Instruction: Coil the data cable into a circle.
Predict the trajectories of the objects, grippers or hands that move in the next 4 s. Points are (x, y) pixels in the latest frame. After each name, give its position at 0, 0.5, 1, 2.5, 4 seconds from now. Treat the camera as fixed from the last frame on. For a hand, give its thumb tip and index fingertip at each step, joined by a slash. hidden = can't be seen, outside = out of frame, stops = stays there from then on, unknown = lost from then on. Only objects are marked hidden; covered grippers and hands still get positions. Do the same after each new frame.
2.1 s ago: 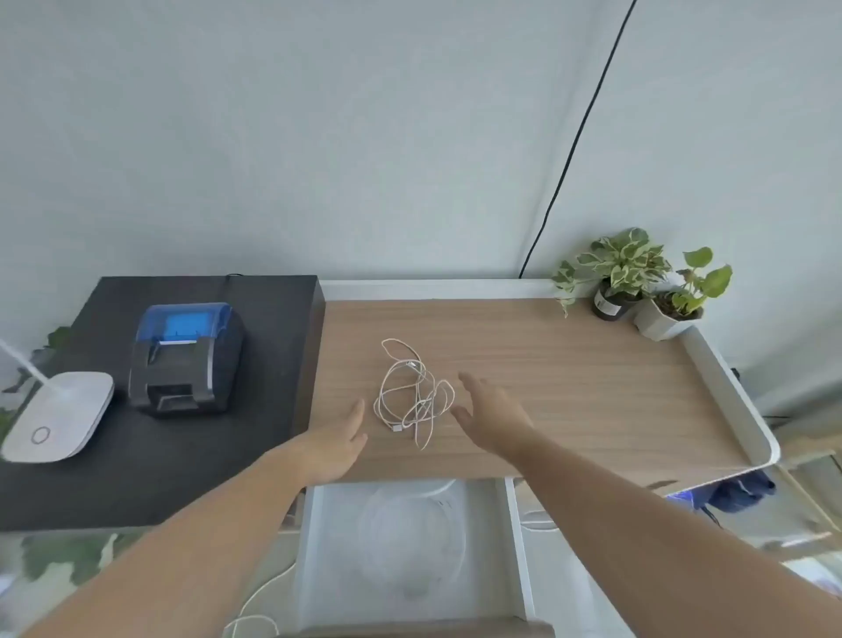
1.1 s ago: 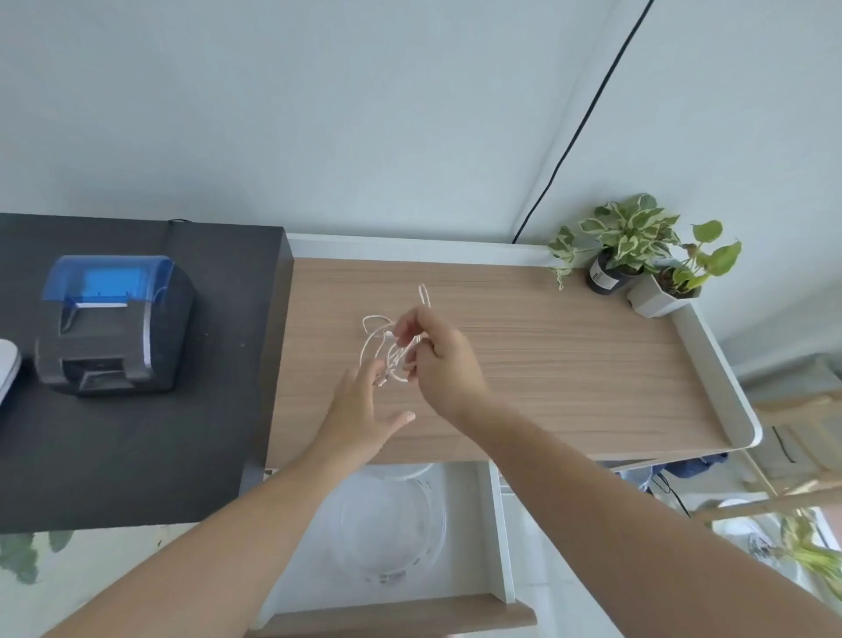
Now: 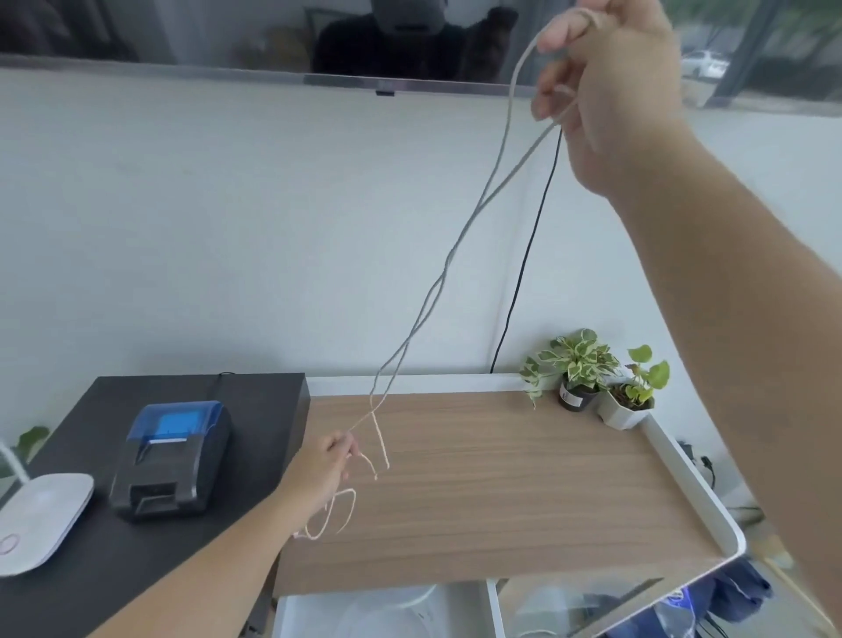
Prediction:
white data cable: (428, 309) (372, 443) (391, 402) (463, 306) (426, 506)
left hand: (345, 437)/(359, 462) (383, 252)/(400, 252) (421, 290)/(458, 303) (472, 304)/(435, 349) (407, 481)/(403, 516)
right hand: (592, 81)/(570, 26) (438, 329)/(443, 333) (422, 322)/(415, 344) (470, 200)/(448, 205) (428, 542)/(389, 519)

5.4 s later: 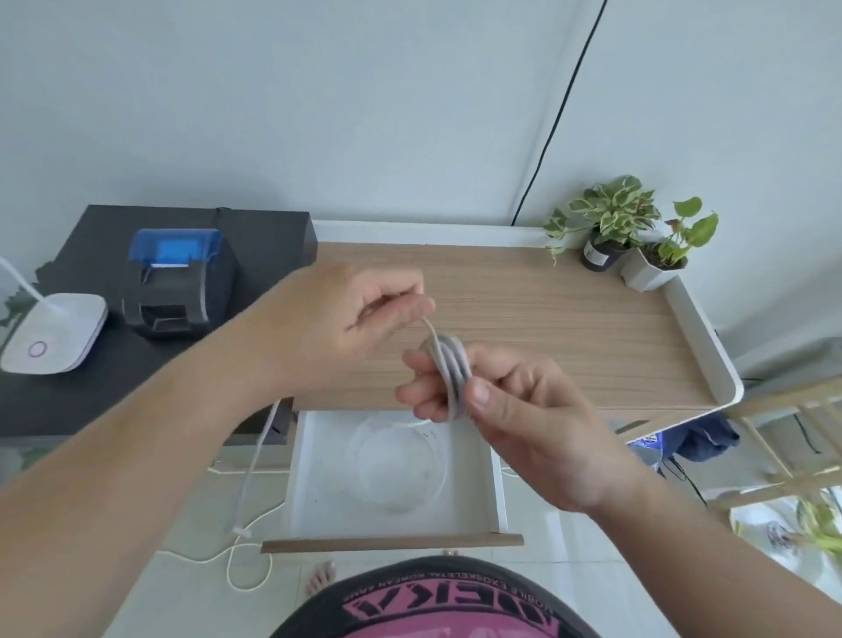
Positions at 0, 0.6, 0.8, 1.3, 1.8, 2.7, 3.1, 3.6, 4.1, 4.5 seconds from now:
white data cable: (449, 372) (489, 270) (468, 305) (505, 299) (536, 261) (457, 368) (486, 297) (455, 310) (424, 373) (412, 383)
left hand: (431, 290)/(397, 328) (413, 344)/(452, 354) (406, 304)/(431, 331) (431, 350)/(445, 365) (464, 398)/(474, 450) (434, 302)/(385, 334) (440, 365)/(450, 402) (446, 338)/(457, 385) (444, 373)/(457, 315) (443, 370)/(404, 380)
right hand: (455, 380)/(409, 363) (477, 286)/(461, 257) (458, 350)/(458, 325) (531, 293)/(480, 287) (533, 262)/(521, 229) (469, 380)/(443, 384) (500, 290)/(459, 268) (468, 311)/(432, 291) (432, 358)/(389, 361) (436, 354)/(408, 384)

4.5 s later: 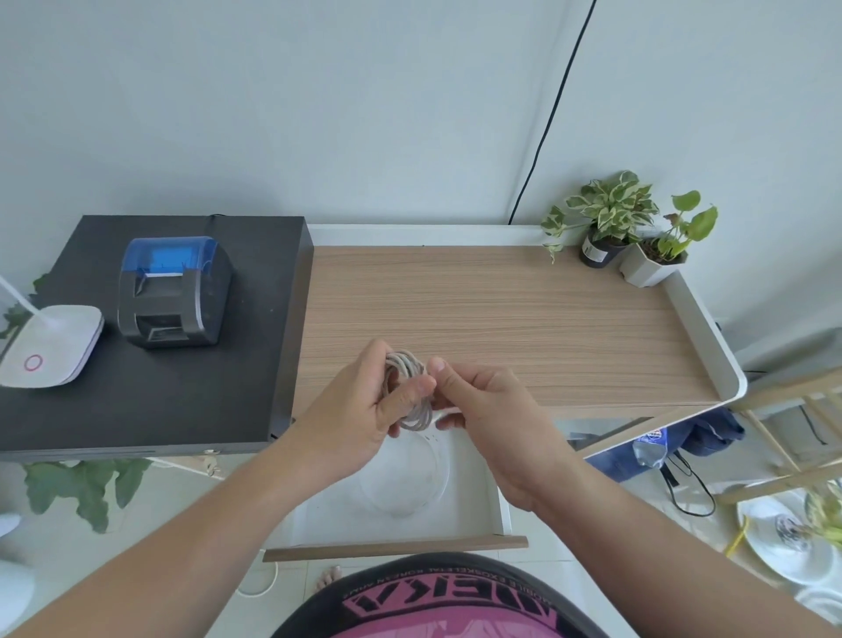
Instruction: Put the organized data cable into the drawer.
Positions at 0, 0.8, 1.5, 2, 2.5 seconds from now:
white data cable: (408, 389) (403, 463) (399, 466) (405, 458) (405, 458)
clear round plastic lid: (407, 420) (407, 420) (407, 420) (407, 420) (398, 454)
left hand: (438, 376)/(401, 386) (399, 449)/(389, 453) (386, 463)/(394, 471) (347, 416)/(344, 424) (353, 441)/(347, 442)
right hand: (432, 359)/(404, 391) (420, 451)/(417, 464) (425, 466)/(414, 467) (461, 416)/(451, 416) (442, 452)/(450, 454)

